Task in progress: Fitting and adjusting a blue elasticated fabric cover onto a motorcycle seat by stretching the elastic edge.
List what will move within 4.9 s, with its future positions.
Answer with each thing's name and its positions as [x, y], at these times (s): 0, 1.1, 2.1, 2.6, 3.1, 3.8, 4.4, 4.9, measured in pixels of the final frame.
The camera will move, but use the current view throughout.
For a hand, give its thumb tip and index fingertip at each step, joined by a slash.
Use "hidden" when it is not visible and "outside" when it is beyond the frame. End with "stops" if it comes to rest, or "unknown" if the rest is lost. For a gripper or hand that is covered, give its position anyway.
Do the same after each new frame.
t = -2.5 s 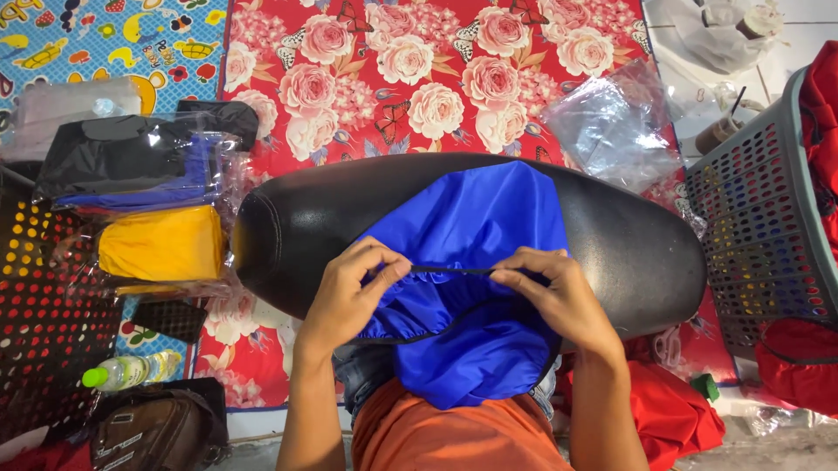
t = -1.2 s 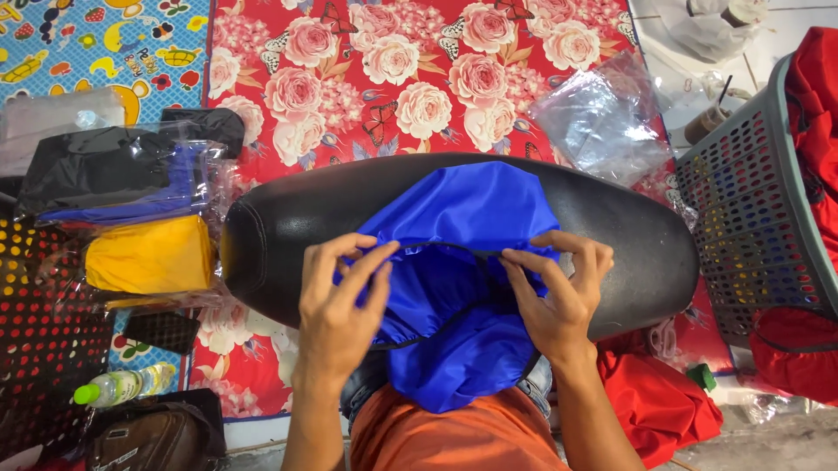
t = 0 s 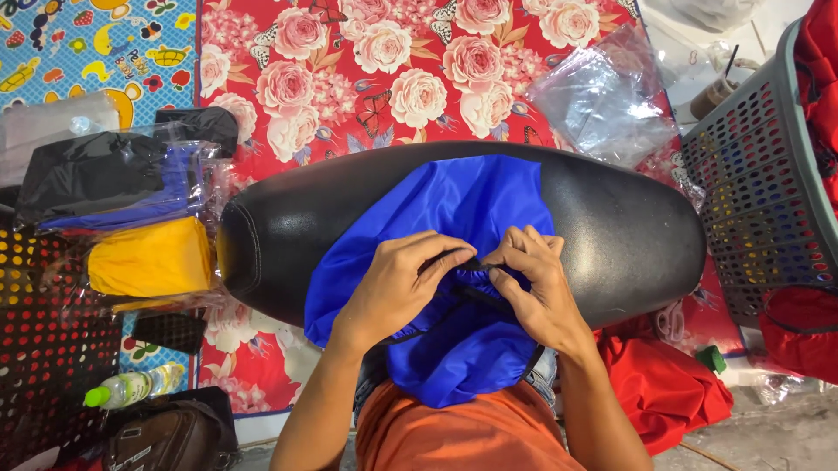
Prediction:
blue elasticated fabric seat cover: [443, 255] [443, 252] [465, 251] [481, 246] [466, 256] [460, 257] [458, 248] [461, 244]
left hand: [468, 247]/[477, 250] [489, 290]/[474, 266] [427, 254]/[422, 267] [401, 250]/[397, 261] [446, 266]/[438, 269] [447, 271]/[441, 271] [352, 263]/[362, 268] [460, 273]/[462, 269]
right hand: [489, 267]/[480, 274] [514, 263]/[520, 287] [572, 242]/[568, 260] [609, 232]/[610, 249] [535, 262]/[530, 262] [540, 262]/[533, 258] [594, 246]/[587, 253] [594, 248]/[604, 267]

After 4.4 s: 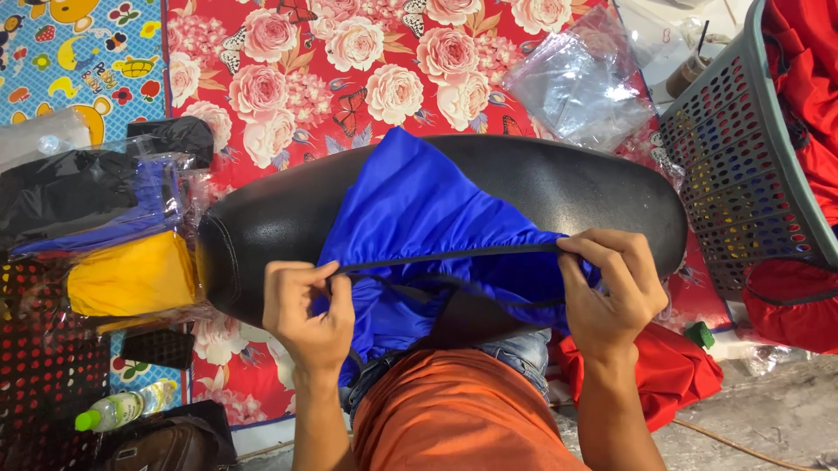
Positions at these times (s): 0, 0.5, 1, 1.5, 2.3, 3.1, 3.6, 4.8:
left hand: [327, 269]/[337, 274] [435, 272]/[436, 268] [381, 255]/[384, 271] [406, 262]/[406, 261] [371, 240]/[372, 256] [390, 262]/[400, 261] [394, 289]/[397, 296] [391, 248]/[396, 261]
right hand: [567, 234]/[559, 242] [568, 236]/[578, 254] [603, 236]/[601, 256] [557, 243]/[563, 250] [553, 236]/[551, 248] [522, 279]/[513, 266] [576, 259]/[579, 270] [585, 235]/[585, 255]

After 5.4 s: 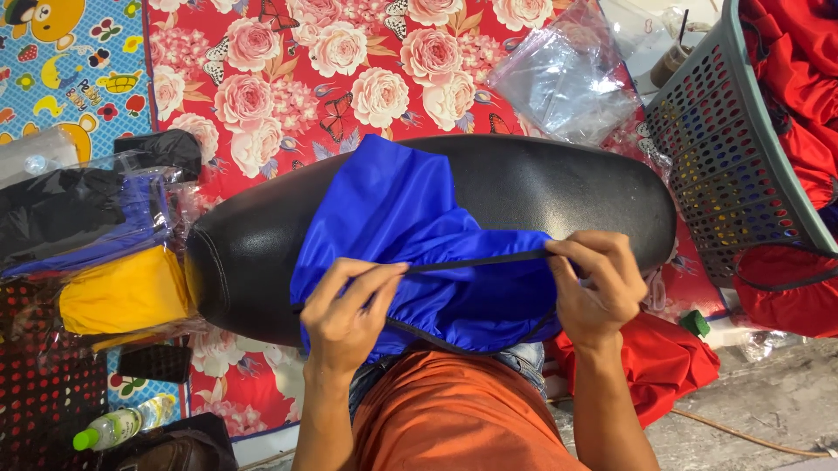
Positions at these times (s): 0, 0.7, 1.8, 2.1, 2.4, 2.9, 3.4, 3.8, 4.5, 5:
left hand: [393, 261]/[399, 263] [380, 257]/[387, 266] [410, 276]/[410, 300] [466, 298]/[438, 309] [441, 248]/[443, 262] [414, 286]/[418, 283] [401, 260]/[415, 259] [362, 254]/[368, 257] [412, 258]/[417, 259] [374, 241]/[382, 261]
right hand: [553, 235]/[550, 244] [539, 243]/[534, 253] [544, 251]/[567, 286] [522, 254]/[548, 287] [507, 266]/[529, 285] [567, 244]/[555, 252] [532, 249]/[530, 258] [578, 239]/[572, 254] [526, 255]/[522, 247] [567, 242]/[559, 259]

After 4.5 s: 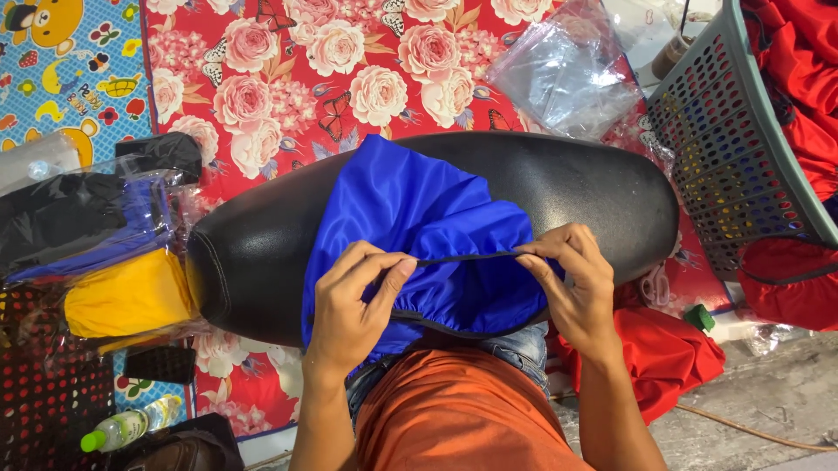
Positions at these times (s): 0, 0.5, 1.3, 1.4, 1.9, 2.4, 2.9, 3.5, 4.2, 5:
blue elasticated fabric seat cover: [416, 243] [422, 244] [423, 242] [421, 243] [413, 240] [425, 236] [428, 261] [430, 258] [441, 248] [418, 254]
left hand: [407, 257]/[413, 258] [370, 241]/[379, 261] [357, 285]/[363, 296] [370, 275]/[367, 289] [442, 262]/[454, 259] [390, 260]/[388, 274] [347, 268]/[340, 281] [402, 273]/[406, 267] [439, 282]/[435, 273] [422, 299]/[384, 304]
right hand: [523, 252]/[519, 245] [565, 238]/[558, 255] [531, 254]/[543, 272] [530, 251]/[539, 272] [502, 263]/[513, 281] [535, 246]/[541, 256] [571, 224]/[581, 236] [494, 260]/[490, 267] [500, 276]/[497, 262] [494, 282]/[492, 295]

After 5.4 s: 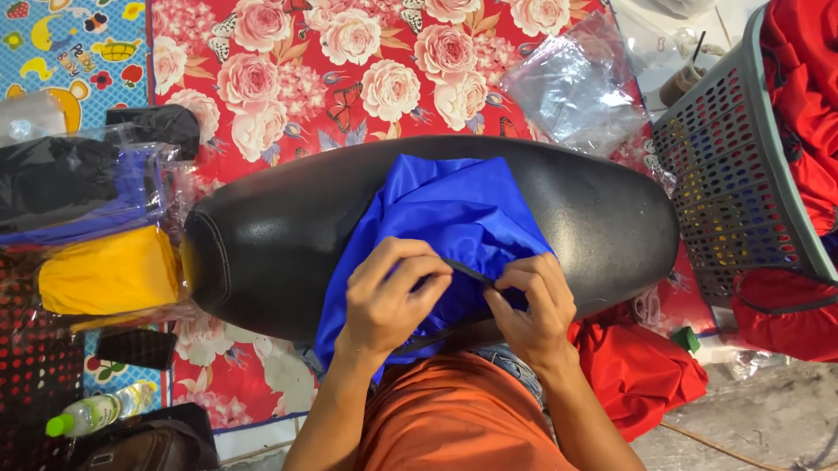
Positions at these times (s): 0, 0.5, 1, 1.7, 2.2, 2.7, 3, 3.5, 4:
blue elasticated fabric seat cover: [445, 249] [458, 253] [452, 267] [442, 278] [446, 273] [452, 278] [467, 269] [480, 260] [490, 256]
left hand: [443, 248]/[445, 270] [379, 246]/[385, 255] [391, 273]/[394, 276] [371, 251]/[371, 269] [411, 274]/[415, 269] [412, 285]/[416, 282] [397, 268]/[408, 274] [476, 284]/[462, 284] [476, 254]/[474, 273]
right hand: [495, 271]/[497, 284] [563, 257]/[562, 283] [563, 241]/[573, 240] [555, 237]/[556, 258] [492, 275]/[494, 273] [532, 284]/[530, 299] [539, 266]/[543, 279] [508, 275]/[526, 292] [515, 270]/[489, 279]

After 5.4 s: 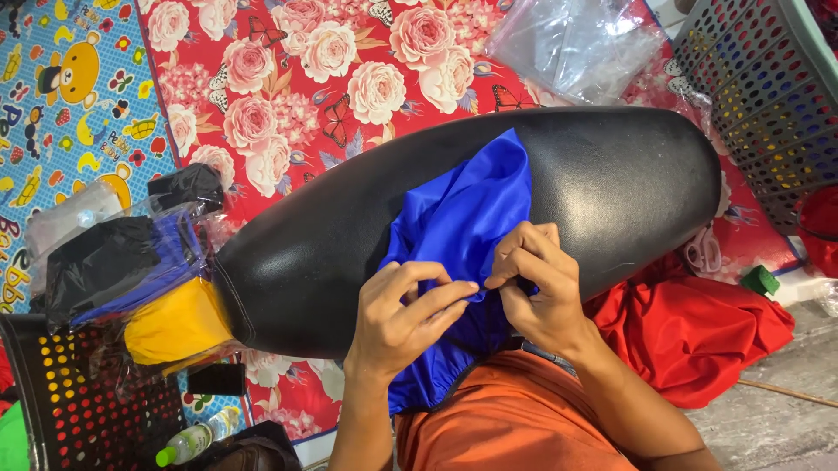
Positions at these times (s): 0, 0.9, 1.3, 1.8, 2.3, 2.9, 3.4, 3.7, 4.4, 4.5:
blue elasticated fabric seat cover: [458, 259] [445, 273] [462, 239] [470, 239] [476, 232] [470, 228] [475, 227] [475, 227] [483, 236] [485, 237]
left hand: [459, 283]/[470, 284] [373, 274]/[387, 283] [325, 297]/[324, 306] [365, 280]/[363, 290] [388, 299]/[378, 282] [388, 284]/[400, 289] [381, 294]/[380, 302] [381, 293]/[381, 302] [406, 294]/[411, 293] [396, 289]/[402, 292]
right hand: [506, 261]/[491, 286] [542, 237]/[531, 257] [617, 185]/[587, 198] [530, 326]/[529, 251] [500, 259]/[496, 266] [516, 246]/[515, 259] [612, 226]/[602, 242] [618, 223]/[613, 236] [517, 272]/[517, 283] [528, 257]/[531, 276]

